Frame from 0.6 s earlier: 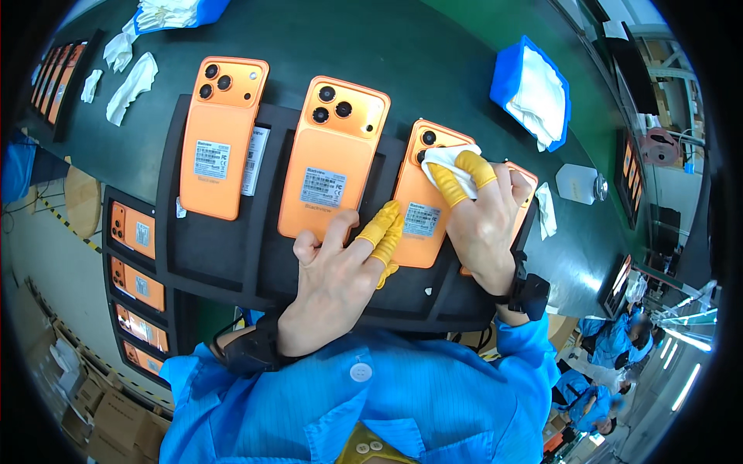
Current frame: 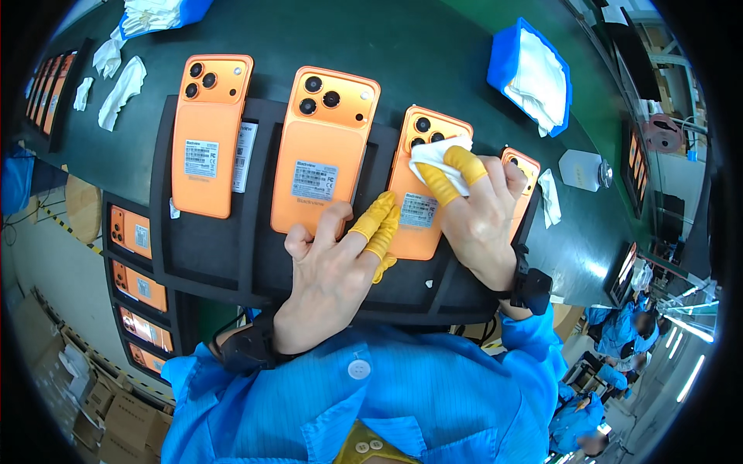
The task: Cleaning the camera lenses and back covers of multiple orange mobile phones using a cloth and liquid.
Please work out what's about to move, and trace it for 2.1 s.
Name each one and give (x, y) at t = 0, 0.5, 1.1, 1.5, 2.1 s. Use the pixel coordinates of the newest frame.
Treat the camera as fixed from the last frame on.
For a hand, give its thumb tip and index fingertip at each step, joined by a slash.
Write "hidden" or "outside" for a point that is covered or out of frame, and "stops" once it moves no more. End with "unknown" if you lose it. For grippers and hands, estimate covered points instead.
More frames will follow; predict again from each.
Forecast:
white wiping cloth: (439, 161) (435, 148) (459, 184) (545, 214) (473, 159)
black tray of four orange phones: (348, 212) (348, 212) (348, 212) (344, 207) (444, 240)
left hand: (382, 263)/(380, 226) (382, 261)/(378, 225) (225, 190)/(199, 150) (161, 191)/(152, 162) (360, 261)/(360, 202)
right hand: (441, 190)/(432, 168) (435, 185)/(433, 165) (456, 215)/(452, 191) (541, 234)/(546, 209) (473, 177)/(467, 152)

